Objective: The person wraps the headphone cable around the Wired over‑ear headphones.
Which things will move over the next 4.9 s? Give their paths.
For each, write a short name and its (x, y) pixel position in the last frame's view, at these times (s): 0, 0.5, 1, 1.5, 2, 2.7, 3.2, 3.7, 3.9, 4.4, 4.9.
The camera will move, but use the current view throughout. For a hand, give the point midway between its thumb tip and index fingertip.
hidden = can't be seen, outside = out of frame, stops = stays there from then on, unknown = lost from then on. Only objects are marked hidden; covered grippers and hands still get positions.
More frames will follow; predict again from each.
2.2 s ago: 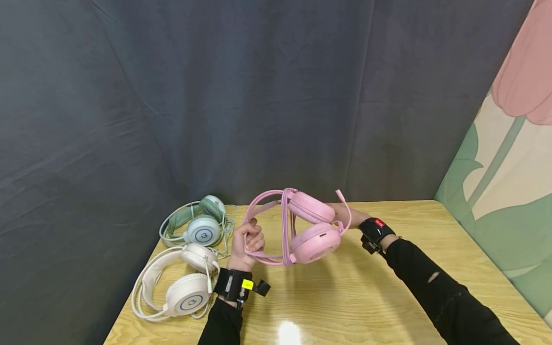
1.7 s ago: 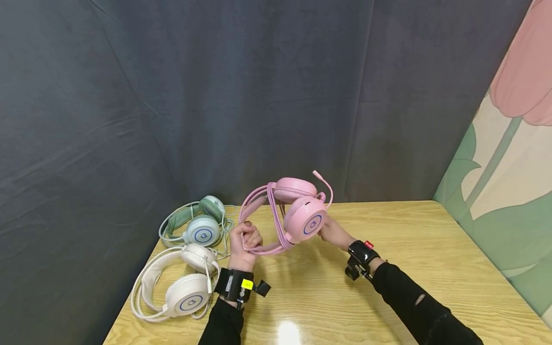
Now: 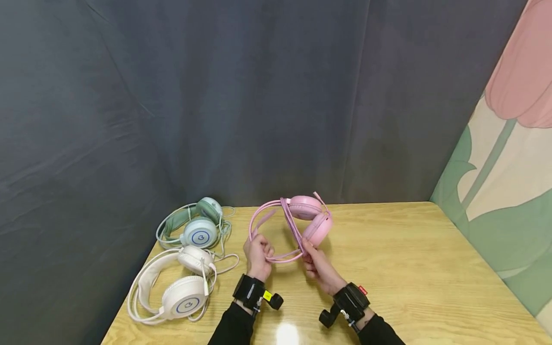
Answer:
pink wired headphones: (293, 227) (308, 226) (333, 218) (373, 217) (395, 225) (398, 227) stops
left hand: (270, 241) (288, 236) (310, 234) (342, 225) (365, 234) (365, 236) (349, 243) (319, 250) (303, 250) (274, 246) (233, 267)
right hand: (309, 248) (319, 250) (346, 240) (381, 240) (401, 243) (409, 251) (412, 243) (371, 240) (365, 241) (358, 249) (353, 250)

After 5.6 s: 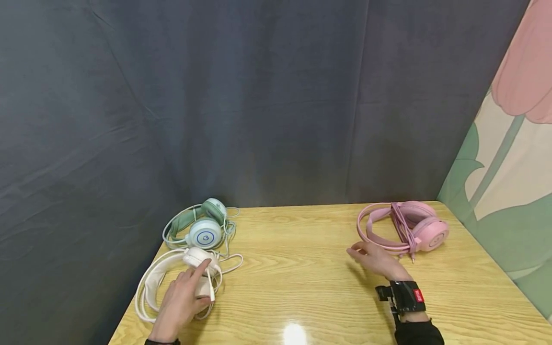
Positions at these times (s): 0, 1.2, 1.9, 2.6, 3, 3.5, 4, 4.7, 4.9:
white wired headphones: (179, 284) (267, 246) (296, 245) (299, 240) (297, 223) (305, 222) (307, 225) (311, 221) (320, 218)
left hand: (217, 280) (300, 243) (287, 231) (276, 234) (277, 233) (292, 239) (300, 242) (311, 245) (303, 243)
right hand: (355, 252) (302, 246) (327, 231) (334, 223) (319, 235) (327, 243) (341, 235) (346, 234) (359, 233)

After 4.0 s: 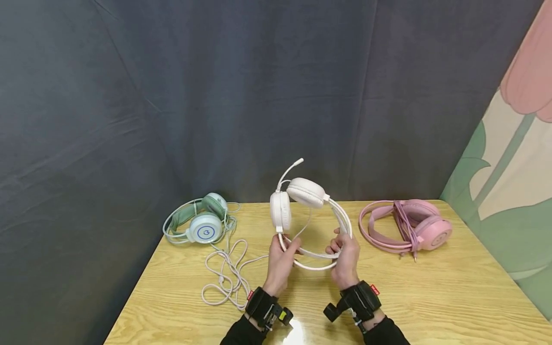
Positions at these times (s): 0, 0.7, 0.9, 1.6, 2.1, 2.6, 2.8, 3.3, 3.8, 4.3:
white wired headphones: (309, 221) (313, 218) (322, 215) (340, 212) (331, 219) (334, 225) (335, 219) (337, 229) (336, 232) hidden
left hand: (302, 239) (313, 242) (304, 240) (319, 248) (317, 245) (318, 248) (312, 242) (316, 240) (302, 209) unknown
right hand: (343, 232) (348, 232) (361, 231) (382, 221) (367, 215) (373, 216) (376, 215) (371, 215) (370, 218) unknown

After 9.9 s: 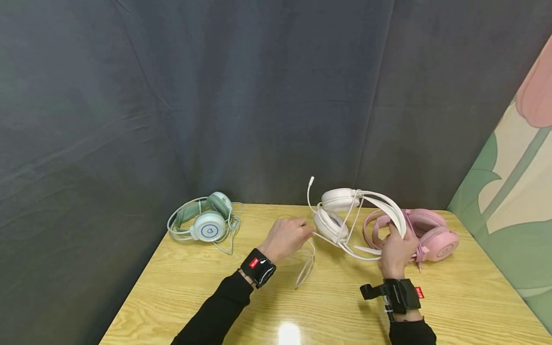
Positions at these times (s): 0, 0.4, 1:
left hand: (318, 235) (316, 216) unknown

